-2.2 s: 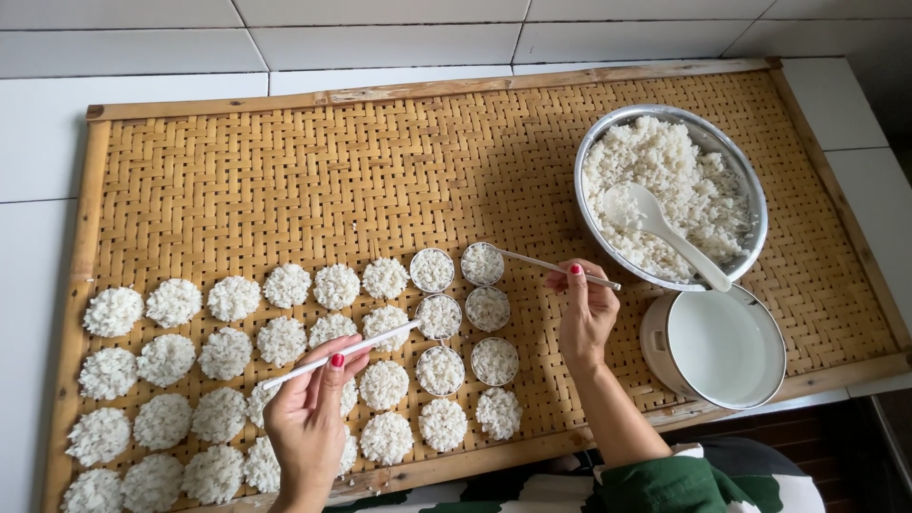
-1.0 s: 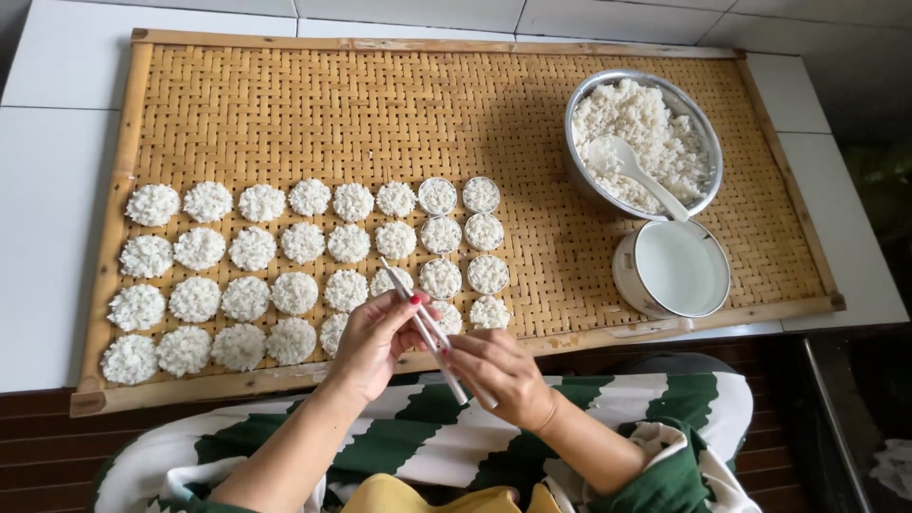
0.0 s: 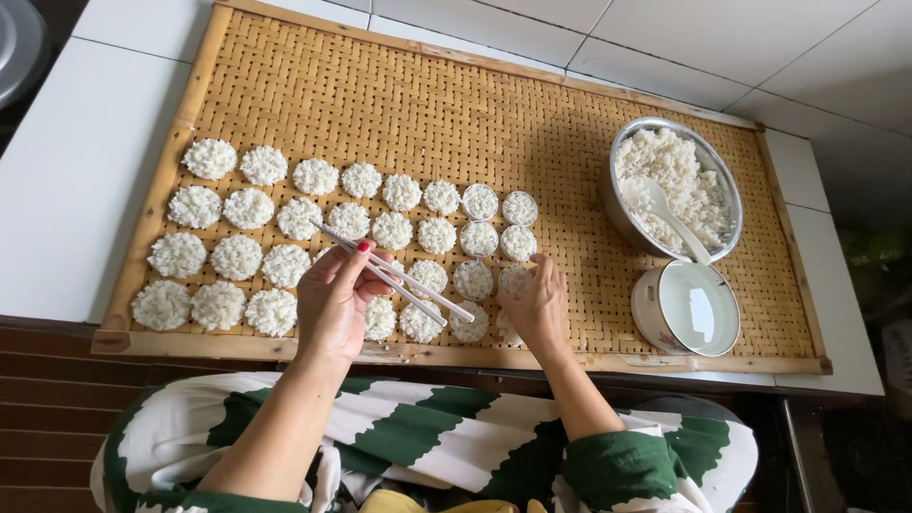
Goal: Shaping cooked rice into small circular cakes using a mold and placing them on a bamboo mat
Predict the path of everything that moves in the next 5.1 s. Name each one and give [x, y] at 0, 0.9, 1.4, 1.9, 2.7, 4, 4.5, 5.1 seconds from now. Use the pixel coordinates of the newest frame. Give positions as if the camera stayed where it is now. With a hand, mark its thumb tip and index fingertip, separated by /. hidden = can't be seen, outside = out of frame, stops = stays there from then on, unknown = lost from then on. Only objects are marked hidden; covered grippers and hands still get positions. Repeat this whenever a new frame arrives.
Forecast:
round ring mold: [516, 282] [514, 281] [511, 280] [516, 281] [564, 323] [555, 332] stops
right hand: [507, 292]/[531, 258] [499, 288]/[532, 256] [505, 291]/[529, 257] [499, 285]/[527, 268] [546, 335]/[572, 306] [535, 339]/[565, 298] [459, 297]/[482, 264] [451, 290]/[481, 260]

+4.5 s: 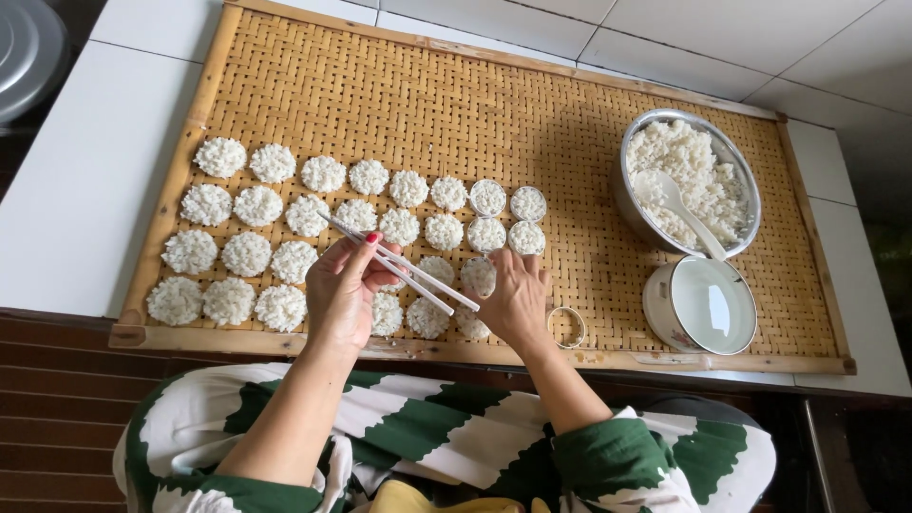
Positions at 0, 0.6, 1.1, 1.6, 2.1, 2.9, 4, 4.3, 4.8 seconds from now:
white chopstick: [388, 264] [385, 262] [384, 260] [379, 261] [381, 261] [378, 261] [373, 259] [387, 262] [353, 246]
white chopstick: [405, 264] [402, 260] [400, 258] [396, 258] [397, 258] [394, 259] [391, 259] [404, 262] [376, 243]
round ring mold: [479, 276] [476, 275] [475, 273] [475, 274] [475, 274] [476, 273] [604, 299] [593, 333] [593, 330]
left hand: [369, 239]/[375, 240] [367, 235]/[372, 236] [366, 234]/[371, 235] [360, 232]/[366, 234] [360, 232]/[366, 234] [357, 233]/[363, 235] [356, 232]/[362, 232] [372, 237]/[377, 236] [329, 219]/[336, 216]
right hand: [467, 291]/[490, 258] [458, 284]/[489, 254] [463, 286]/[488, 251] [455, 284]/[481, 258] [460, 288]/[484, 257] [458, 287]/[484, 254] [588, 315]/[608, 282] [582, 348]/[598, 312] [574, 320]/[593, 281]

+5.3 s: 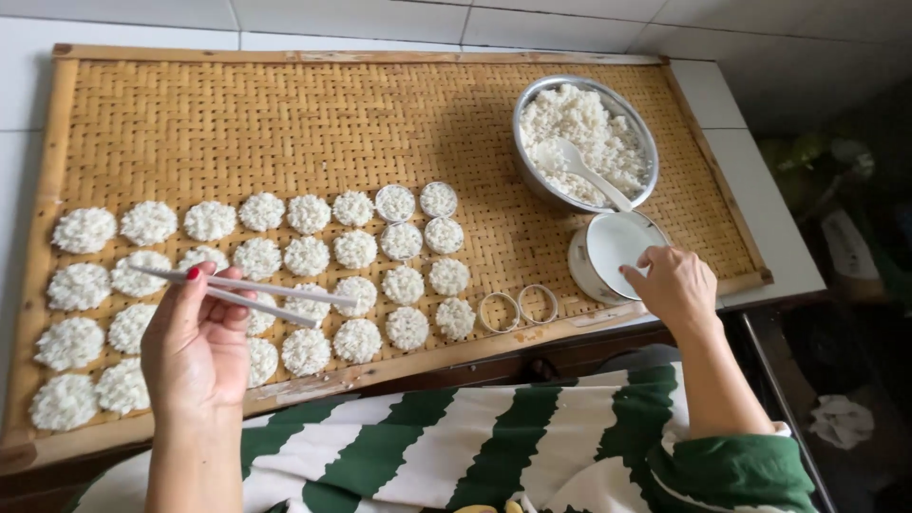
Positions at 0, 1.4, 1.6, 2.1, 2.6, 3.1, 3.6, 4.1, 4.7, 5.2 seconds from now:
white chopstick: [225, 295] [355, 335] [394, 309] [412, 309] [375, 306] [461, 322] [462, 317] [453, 320] [472, 265] [491, 207]
white chopstick: [249, 286] [375, 323] [409, 302] [428, 302] [394, 299] [479, 319] [478, 315] [471, 317] [477, 267] [494, 207]
white rice paddle: [579, 168] [579, 168] [579, 168] [579, 168] [579, 168] [579, 168] [579, 168] [579, 168] [620, 105] [580, 125]
left hand: [199, 275]/[208, 264] [328, 315]/[341, 303] [374, 291]/[380, 283] [394, 289]/[398, 280] [351, 289]/[353, 284] [442, 298]/[445, 299] [445, 295]/[446, 296] [437, 299]/[441, 292] [451, 223]/[462, 229] [509, 176]/[491, 175]
right hand: [625, 270]/[646, 269] [681, 239]/[683, 227] [672, 249]/[646, 245] [671, 243]/[655, 246] [690, 241]/[676, 235] [695, 228]/[684, 222] [711, 227]/[695, 225] [653, 201]/[655, 186] [647, 124]/[630, 109] [617, 142]/[596, 136]

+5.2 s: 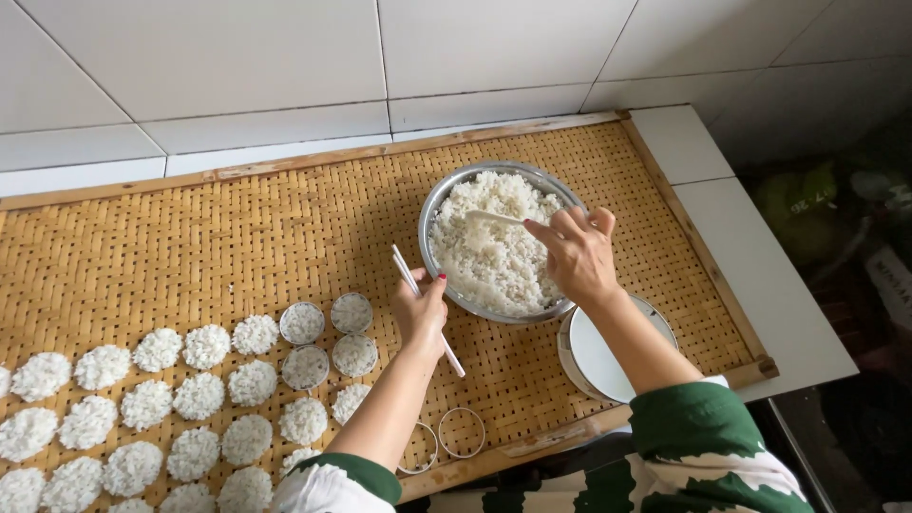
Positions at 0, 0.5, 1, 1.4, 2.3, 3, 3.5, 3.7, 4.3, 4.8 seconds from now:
white chopstick: [428, 312] [436, 324] [435, 325] [437, 327] [433, 338] outside outside outside [295, 506] [413, 414]
white chopstick: [432, 311] [440, 319] [440, 321] [441, 323] [437, 333] [302, 509] [300, 506] [295, 506] [295, 496] [416, 404]
white rice paddle: [503, 221] [530, 257] [492, 263] [498, 275] [505, 271] [472, 419] [441, 442] [439, 440] [470, 424] [552, 260]
left hand: [442, 278]/[427, 275] [450, 291]/[426, 273] [454, 297]/[448, 296] [452, 297]/[449, 298] [449, 303]/[439, 286] [286, 450]/[328, 436] [273, 447]/[321, 434] [271, 452]/[323, 434] [270, 447]/[322, 430] [419, 361]/[432, 348]
right hand: [549, 232]/[526, 228] [561, 275]/[547, 264] [526, 276]/[506, 262] [538, 285]/[519, 270] [534, 291]/[520, 269] [515, 435]/[493, 414] [512, 469]/[467, 454] [502, 458]/[475, 448] [524, 446]/[502, 425] [589, 279]/[578, 265]

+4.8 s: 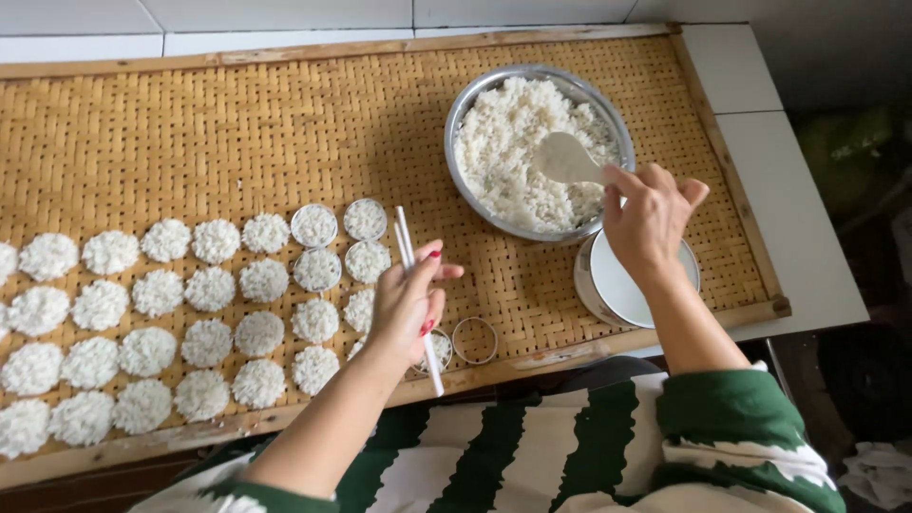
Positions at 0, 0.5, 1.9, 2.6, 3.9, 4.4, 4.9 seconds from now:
white chopstick: [418, 304] [463, 245] [459, 242] [333, 347] [319, 382] [385, 381] [392, 468]
white chopstick: [422, 295] [466, 240] [462, 237] [337, 339] [322, 373] [388, 371] [394, 456]
white rice paddle: [577, 164] [518, 161] [531, 187] [520, 305] [534, 299] [564, 180] [566, 184]
left hand: [429, 251]/[441, 243] [479, 211]/[464, 196] [479, 219]/[457, 202] [346, 281]/[361, 257] [305, 322]/[342, 300] [367, 323]/[409, 293] [374, 412]/[406, 368]
right hand: [615, 187]/[606, 170] [546, 179]/[537, 169] [574, 201]/[556, 184] [568, 321]/[554, 309] [579, 333]/[568, 311] [600, 190]/[592, 182] [409, 476]/[400, 479]

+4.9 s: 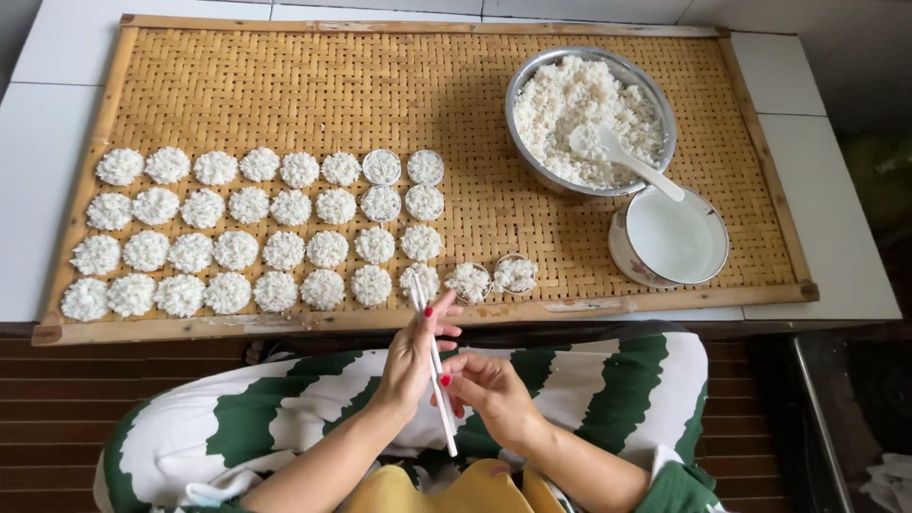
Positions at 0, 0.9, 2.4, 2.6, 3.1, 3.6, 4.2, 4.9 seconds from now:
white chopstick: [433, 369] [407, 439] [415, 279] [422, 287] [430, 302] [431, 296] [426, 292] [422, 294]
white chopstick: [436, 359] [480, 334] [511, 245] [522, 261] [552, 273] [540, 281] [548, 290] [543, 280]
left hand: [426, 315]/[455, 292] [396, 459]/[431, 418] [439, 267]/[444, 276] [451, 276]/[451, 286] [451, 285]/[449, 295] stops
right hand: [446, 378]/[438, 380] [479, 349]/[474, 333] [532, 225]/[512, 240] [542, 242]/[524, 259] [584, 257]/[560, 273] [572, 266]/[549, 277] [583, 271]/[561, 281] [569, 267]/[547, 275]

